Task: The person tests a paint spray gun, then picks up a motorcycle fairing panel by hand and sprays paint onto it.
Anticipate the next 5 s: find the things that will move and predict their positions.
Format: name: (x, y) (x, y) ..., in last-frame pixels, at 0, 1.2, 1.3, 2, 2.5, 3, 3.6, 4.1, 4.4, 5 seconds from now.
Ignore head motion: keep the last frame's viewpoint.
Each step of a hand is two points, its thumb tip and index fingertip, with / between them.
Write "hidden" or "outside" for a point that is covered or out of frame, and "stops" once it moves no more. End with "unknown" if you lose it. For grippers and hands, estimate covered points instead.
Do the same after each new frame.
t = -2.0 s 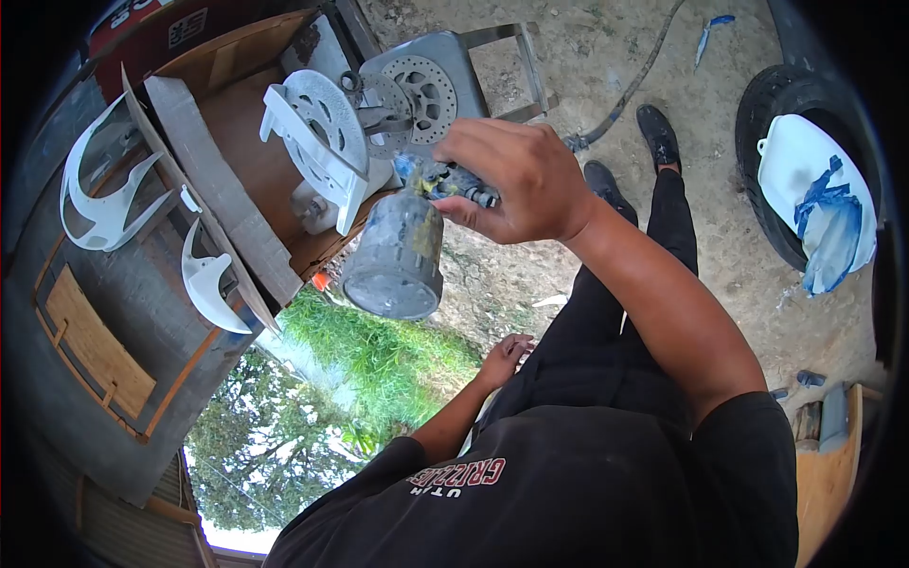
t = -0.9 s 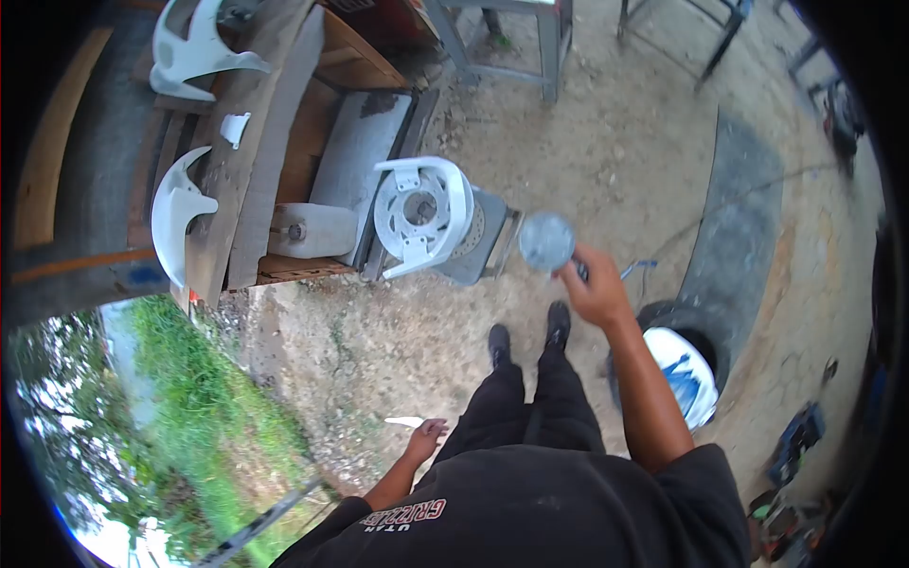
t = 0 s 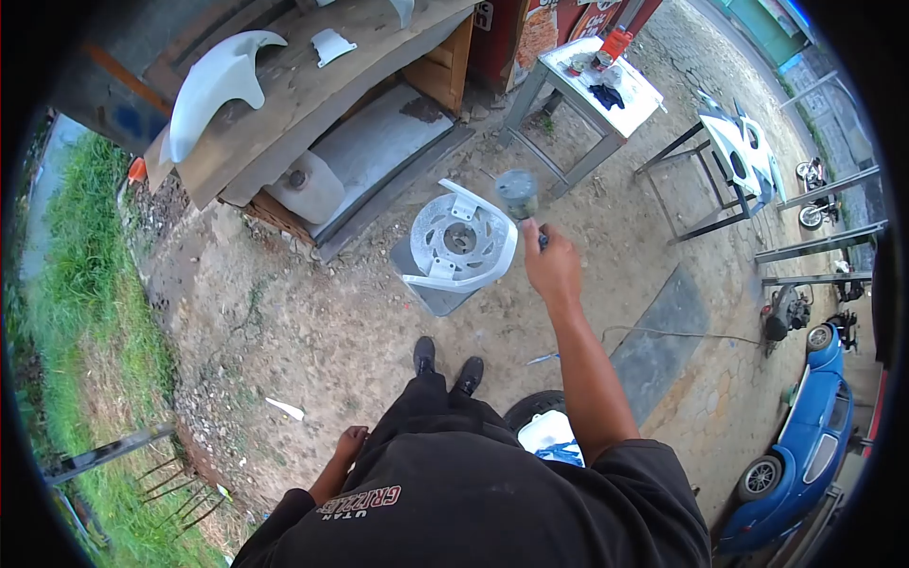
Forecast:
paint spray gun with cup: (518, 199) (520, 182) (557, 222) (577, 360) (671, 353) (723, 334) (772, 270) (772, 235) (776, 227) (777, 209)
left hand: (366, 427)/(365, 429) (344, 374)/(346, 377) (344, 371)/(346, 375) (410, 361)/(402, 358) (517, 332)/(500, 322) (555, 312)/(545, 310) (577, 239)/(565, 239) (600, 226)/(586, 227) (646, 209)/(634, 209) (686, 142)/(680, 141)
right hand: (528, 221)/(538, 239) (517, 208)/(524, 226) (546, 238)/(545, 241) (577, 368)/(581, 355) (666, 357)/(660, 348) (717, 328)/(711, 320) (766, 262)/(761, 257) (772, 233)/(761, 230) (777, 227)/(768, 224) (778, 206)/(767, 210)

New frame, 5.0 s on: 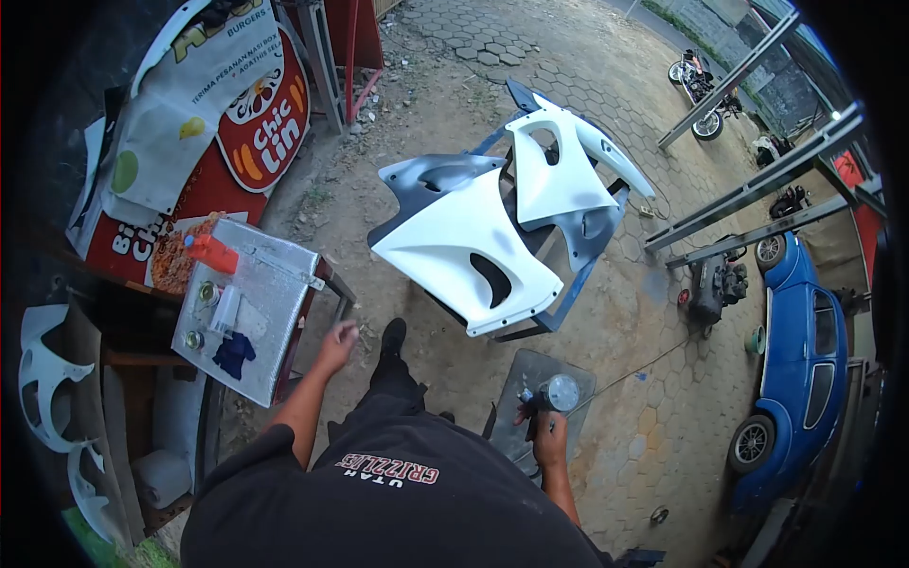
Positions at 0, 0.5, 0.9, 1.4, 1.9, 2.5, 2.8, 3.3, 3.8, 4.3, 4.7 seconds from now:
paint spray gun with cup: (552, 396) (527, 311) (528, 313) (527, 330) (540, 321) (484, 72) (467, 40) outside outside outside outside
white and dark gray motorcycle fairing panel: (454, 241) (450, 227) (456, 223) (455, 219) (447, 173) (351, 39) (314, 28) (305, 28) (283, 47) (276, 59) (274, 57)
left hand: (358, 330)/(355, 323) (394, 223)/(393, 229) (407, 233)/(410, 242) (414, 229)/(415, 232) (393, 207)/(392, 217) (363, 115)/(352, 139) (349, 108)/(350, 120) (357, 127)/(352, 122) (346, 134)/(346, 138) (343, 145)/(345, 150) (344, 150)/(346, 150)
right hand: (544, 404)/(523, 409) (516, 309)/(500, 319) (516, 311)/(497, 321) (513, 328)/(496, 335) (517, 312)/(502, 310) (461, 71)/(438, 96) (435, 53)/(414, 68) outside/(429, 27) outside/(388, 38) outside/(361, 60) (315, 10)/(334, 79)

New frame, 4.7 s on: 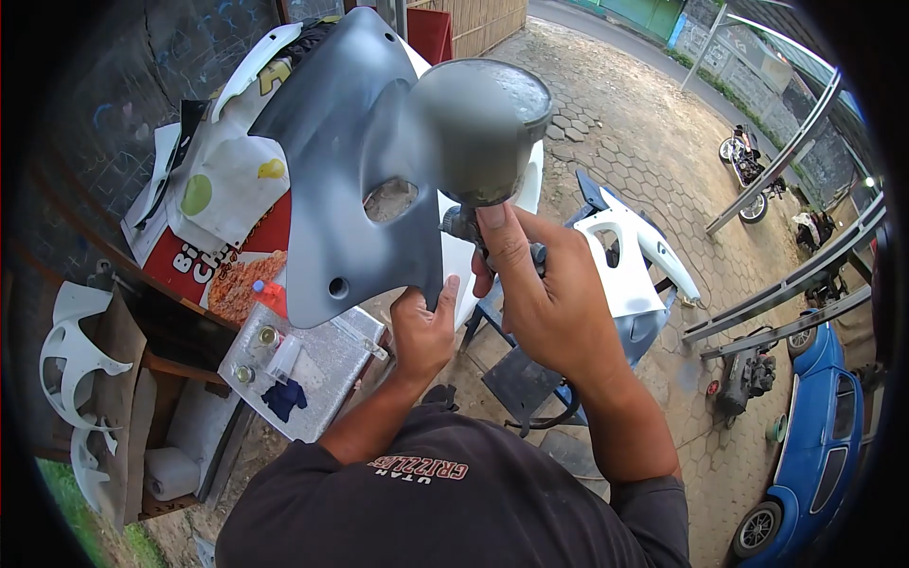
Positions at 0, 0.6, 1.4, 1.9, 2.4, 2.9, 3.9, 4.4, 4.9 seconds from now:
paint spray gun with cup: (483, 163) (479, 157) (488, 155) (487, 154) (503, 151) (485, 160) (512, 152) (520, 155) (514, 173)
white and dark gray motorcycle fairing panel: (391, 163) (401, 160) (413, 159) (415, 159) (421, 158) (410, 163) (428, 164) stops
left hand: (454, 281)/(453, 276) (463, 283)/(461, 279) stops
right hand: (488, 206)/(484, 264) (490, 203)/(495, 249) (500, 199)/(512, 248) (508, 196)/(524, 231) (508, 192)/(509, 245) (491, 205)/(497, 256) (516, 191)/(534, 245) (522, 191)/(520, 246) (524, 209)/(527, 256)

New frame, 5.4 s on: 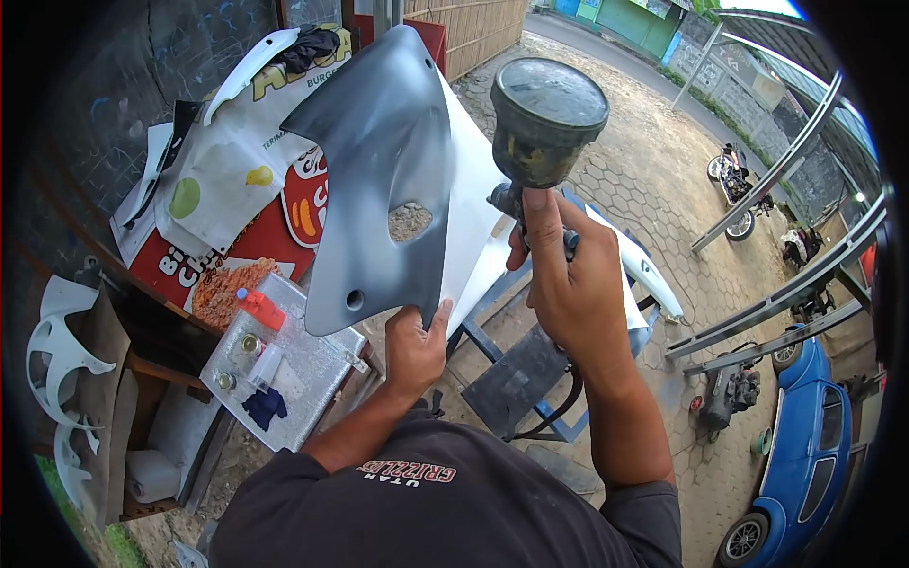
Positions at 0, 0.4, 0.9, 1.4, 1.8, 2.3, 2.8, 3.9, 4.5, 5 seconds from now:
paint spray gun with cup: (537, 153) (523, 174) (544, 162) (556, 162) (535, 172) (539, 164) (534, 156) (570, 151) (581, 147) (607, 147)
white and dark gray motorcycle fairing panel: (419, 182) (422, 179) (428, 183) (429, 189) (432, 191) (436, 191) (442, 195) (454, 205) (466, 206) (471, 205)
left hand: (447, 303)/(440, 310) (446, 303)/(443, 300) (451, 302)/(449, 302) (449, 308)/(444, 322) (452, 310)/(445, 324) (453, 312)/(447, 324) (458, 311)/(451, 324) (457, 320)/(457, 324) (466, 319)/(465, 323) (469, 322)/(466, 328)
right hand: (529, 189)/(520, 246) (521, 209)/(512, 269) (544, 197)/(520, 256) (548, 194)/(527, 258) (536, 202)/(515, 270) (535, 199)/(523, 256) (535, 193)/(533, 242) (574, 183)/(546, 243) (581, 179)/(559, 230) (605, 170)/(569, 222)

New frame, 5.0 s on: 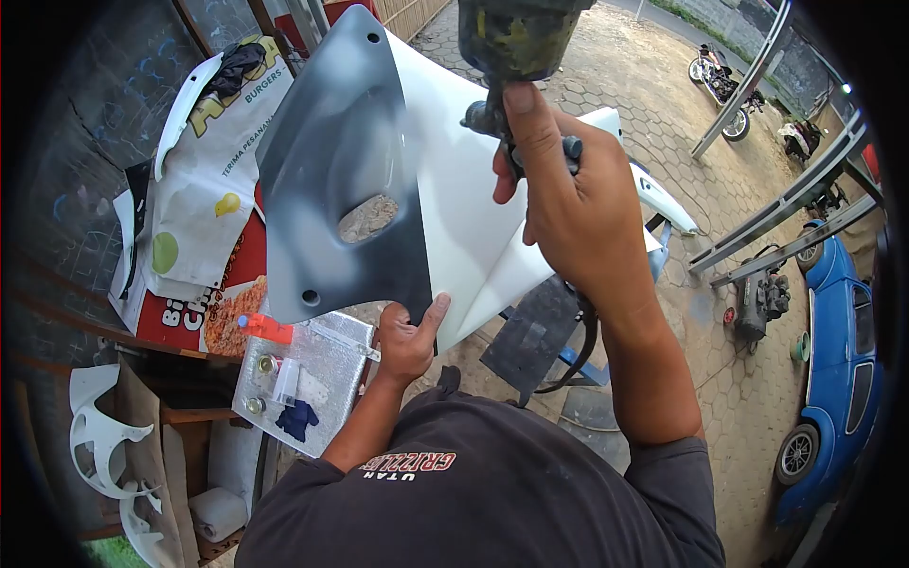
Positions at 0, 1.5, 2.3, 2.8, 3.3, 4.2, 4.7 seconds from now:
paint spray gun with cup: (514, 60) (441, 177) (462, 191) (430, 177) (393, 226) (394, 192) (396, 198)
white and dark gray motorcycle fairing panel: (415, 173) (386, 196) (396, 196) (394, 200) (359, 203) (384, 234) (459, 209)
left hand: (446, 299)/(446, 304) (427, 293)/(433, 291) (433, 281)/(442, 285) (443, 289)/(449, 298) stops
right hand: (511, 90)/(501, 168) (433, 215)/(444, 254) (454, 223)/(447, 267) (416, 225)/(432, 263) (399, 267)/(424, 288) (401, 238)/(433, 274) (404, 235)/(427, 280)

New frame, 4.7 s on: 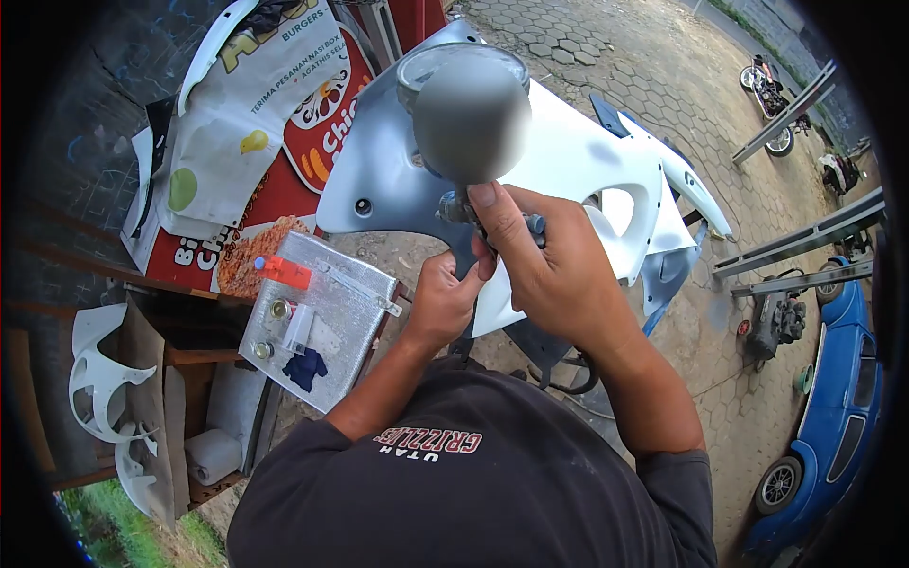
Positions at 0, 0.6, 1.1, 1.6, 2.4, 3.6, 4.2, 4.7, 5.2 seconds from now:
paint spray gun with cup: (469, 145) (536, 134) (767, 277) (772, 235) (733, 178) (749, 187) (726, 167) (720, 183) (740, 206)
white and dark gray motorcycle fairing panel: (518, 170) (565, 174) (497, 166) (525, 162) (513, 161) (508, 164) stops
left hand: (490, 258)/(493, 269) (487, 254)/(492, 261) (422, 233)/(431, 222) (418, 243)/(426, 223) (425, 248)/(433, 237) (419, 249)/(426, 238) (421, 253)/(426, 235) (421, 252)/(428, 238) (414, 252)/(420, 232)
right hand: (478, 189)/(488, 244) (535, 186)/(521, 235) (763, 286)/(710, 295) (765, 248)/(710, 256) (726, 194)/(669, 242) (743, 204)/(685, 238) (725, 193)/(674, 244) (722, 208)/(669, 255) (736, 222)/(683, 260)

